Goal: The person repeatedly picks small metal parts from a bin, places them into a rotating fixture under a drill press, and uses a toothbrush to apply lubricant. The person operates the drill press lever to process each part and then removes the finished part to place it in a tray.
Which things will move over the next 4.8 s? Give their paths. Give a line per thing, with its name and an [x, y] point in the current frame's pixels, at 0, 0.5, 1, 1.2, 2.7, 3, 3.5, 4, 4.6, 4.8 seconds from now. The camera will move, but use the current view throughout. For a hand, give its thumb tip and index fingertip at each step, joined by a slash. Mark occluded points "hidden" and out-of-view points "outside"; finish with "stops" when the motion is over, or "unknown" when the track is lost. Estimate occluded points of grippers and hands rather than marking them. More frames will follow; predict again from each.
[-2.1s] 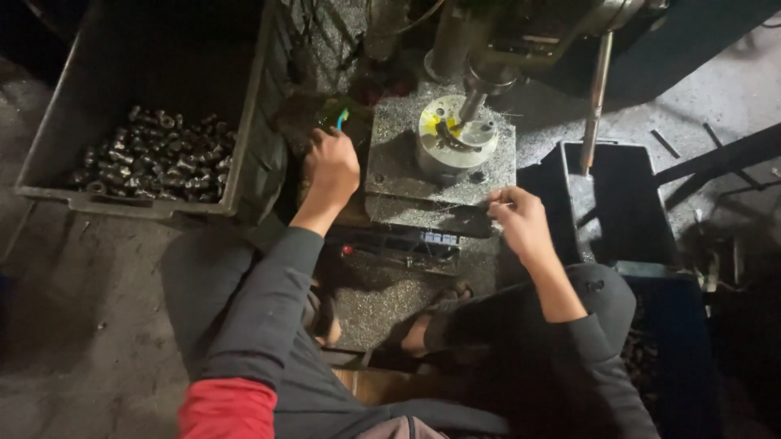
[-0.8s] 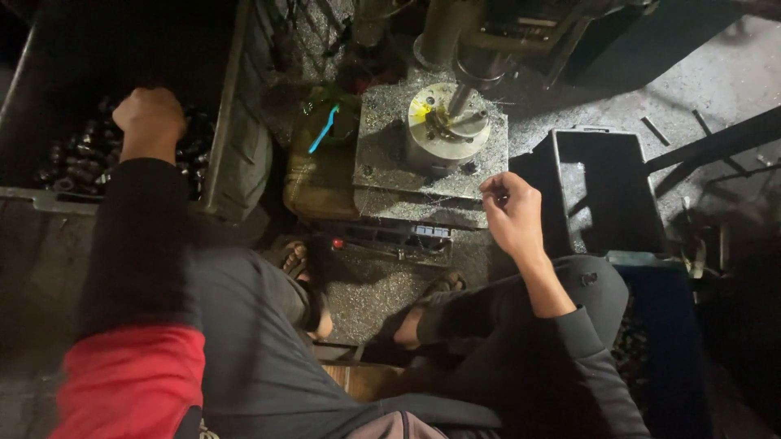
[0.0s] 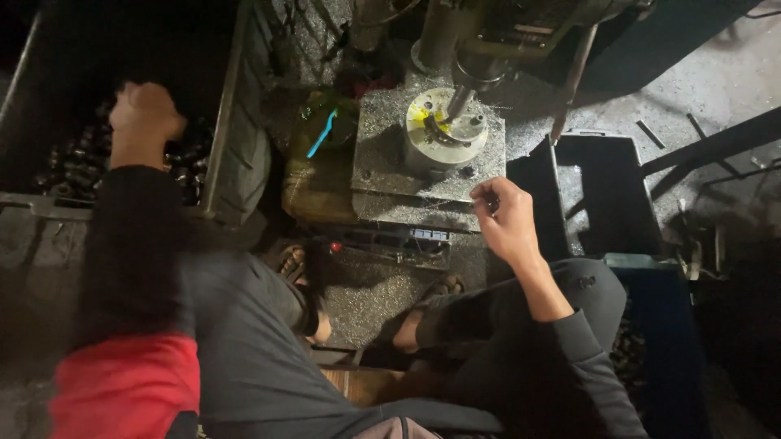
round swivelling fixture top plate: [458, 122] [458, 122] [458, 122] [458, 122] [472, 127] [478, 133] [485, 137] stops
small metal part: hidden hidden hidden hidden hidden [442, 118] [440, 119] [607, 227] hidden hidden
small metal part: hidden hidden [255, 70] [333, 125] hidden hidden hidden hidden [449, 121] [454, 126]
left hand: [181, 127]/[159, 104] [180, 105]/[172, 110] [249, 51]/[251, 28] [342, 115]/[349, 100] [423, 132]/[436, 127] [440, 131]/[446, 117] [451, 141]/[446, 125] [564, 254]/[592, 226] [451, 138]/[462, 85] [460, 142]/[470, 97]
right hand: [480, 201]/[473, 198] [480, 202]/[473, 201] [472, 190]/[487, 165] [466, 189]/[485, 156] [462, 210]/[469, 178] [457, 199]/[479, 172] [480, 201]/[487, 180] [462, 213]/[469, 197] [514, 146]/[549, 110] [517, 160]/[534, 138]

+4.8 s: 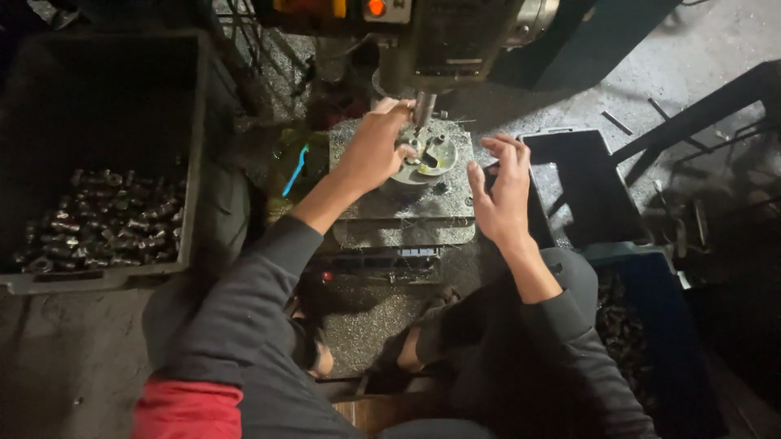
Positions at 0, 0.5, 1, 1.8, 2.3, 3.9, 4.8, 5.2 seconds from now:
blue toothbrush: [295, 169] [295, 169] [295, 169] [295, 153] [297, 150] [393, 145] [301, 140] [299, 148]
steel drill press lever: hidden hidden hidden hidden hidden hidden [543, 97] [518, 85]
round swivelling fixture top plate: [434, 155] [438, 154] [438, 155] [418, 143] [417, 140] [417, 133] stops
left hand: [417, 155]/[418, 113] [415, 150]/[422, 116] [420, 146]/[415, 131] [293, 160]/[265, 145] [300, 168]/[287, 151] [386, 188]/[389, 150] [296, 182]/[289, 154] [299, 167]/[270, 139]
right hand: [471, 165]/[483, 143] [454, 167]/[463, 152] [454, 168]/[462, 153] [411, 160]/[444, 132] [414, 157]/[448, 125] [741, 99]/[705, 53] [546, 191]/[562, 166] [464, 209]/[447, 198]

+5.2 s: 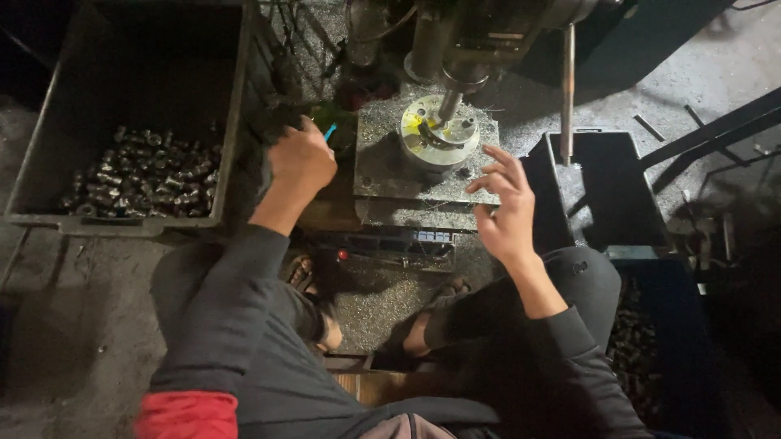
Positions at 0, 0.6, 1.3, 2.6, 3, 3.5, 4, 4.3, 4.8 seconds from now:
small metal part: hidden hidden hidden [185, 53] [360, 153] [365, 143] hidden hidden hidden
left hand: [326, 153]/[300, 122] [165, 146]/[153, 143] [169, 140]/[132, 121] [155, 55]/[170, 40] [352, 152]/[368, 128] [361, 154]/[386, 136] [409, 140]/[431, 127] [421, 136]/[426, 135] [438, 143]/[436, 118]
right hand: [488, 208]/[472, 195] [477, 205]/[451, 209] [476, 208]/[451, 204] [463, 197]/[469, 160] [461, 191]/[473, 156] [461, 191]/[469, 153] [495, 167]/[515, 149] [454, 214]/[462, 181] [438, 209]/[463, 182]

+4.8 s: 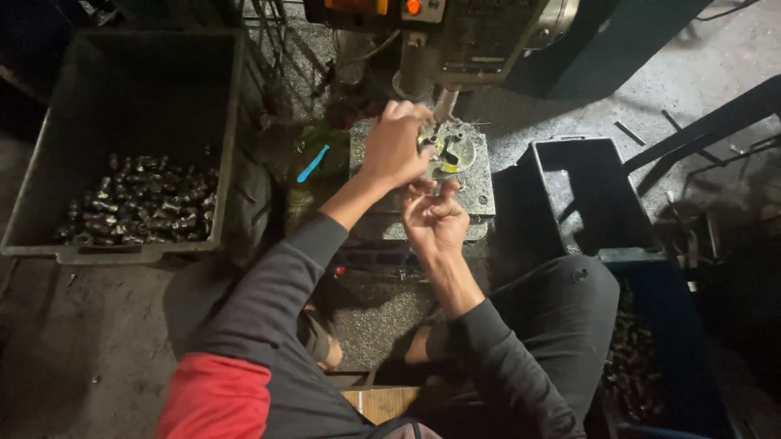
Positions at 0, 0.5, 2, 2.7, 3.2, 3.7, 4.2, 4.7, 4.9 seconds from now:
blue toothbrush: [312, 162] [312, 162] [312, 162] [327, 147] [327, 146] [320, 126] [389, 149] [422, 148] [400, 147]
steel drill press lever: hidden hidden hidden hidden hidden hidden hidden [635, 44] [603, 74]
round swivelling fixture top plate: [450, 146] [464, 137] [462, 146] [449, 138] [442, 136] stops
small metal part: [427, 138] [456, 153] hidden hidden hidden hidden hidden hidden hidden
left hand: [431, 151]/[428, 127] [478, 167]/[471, 156] [441, 144]/[443, 116] [346, 169]/[312, 147] [316, 159]/[310, 146] [306, 174]/[304, 138] [385, 177]/[383, 147] [414, 177]/[416, 149] [387, 186]/[398, 142]
right hand: [434, 213]/[457, 186] [448, 222]/[451, 197] [478, 165]/[487, 140] [436, 154]/[471, 137] [466, 157]/[492, 143] [525, 120]/[534, 112] unknown

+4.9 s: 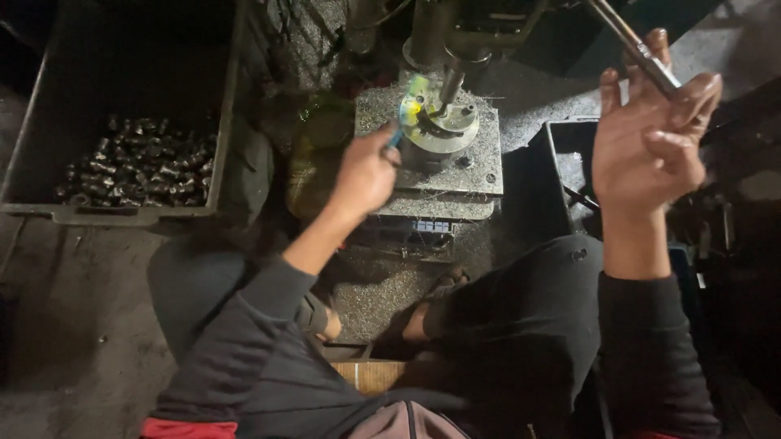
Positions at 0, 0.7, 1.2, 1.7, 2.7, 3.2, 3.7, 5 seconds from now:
blue toothbrush: [403, 124] [328, 122] [324, 128] [309, 143] stops
steel drill press lever: [635, 44] [579, 69] [579, 69] [579, 69] [579, 69] [579, 69] [579, 69] hidden
small metal part: hidden hidden hidden hidden hidden hidden [271, 104] [337, 138]
left hand: [388, 166]/[402, 119] [316, 156]/[320, 144] [319, 152]/[307, 129] [170, 99]/[119, 52] [161, 129]/[126, 129] [157, 122]/[119, 125] [270, 92]/[273, 80] [338, 152]/[348, 138]
right hand: [644, 138]/[689, 103] [587, 163]/[605, 117] [474, 201]/[457, 191] [472, 202]/[451, 196] [470, 205]/[447, 202] [469, 204]/[445, 201] [466, 199]/[451, 199] [461, 137]/[488, 82]

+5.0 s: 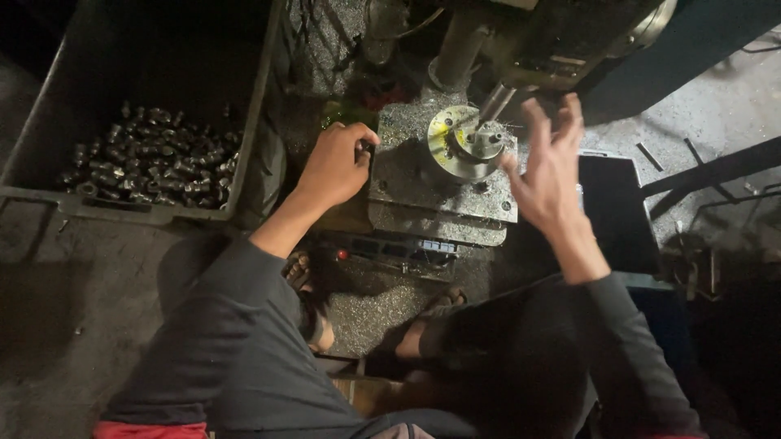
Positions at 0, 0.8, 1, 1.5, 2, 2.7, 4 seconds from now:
round swivelling fixture top plate: [480, 139] [480, 139] [480, 139] [480, 139] [498, 162] [494, 159] [485, 157]
small metal part: [365, 148] hidden hidden hidden hidden hidden [442, 126]
left hand: [364, 161]/[375, 148] [448, 148]/[459, 150] [431, 138]/[452, 130] [433, 151]/[456, 142] [464, 168]/[466, 164] [471, 167]/[462, 157] [446, 134]/[448, 97]
right hand: [493, 160]/[519, 111] [482, 196]/[485, 148] [502, 155]/[533, 112] [496, 208]/[532, 195] [483, 237]/[501, 207] [485, 214]/[469, 207] [491, 185]/[482, 138]

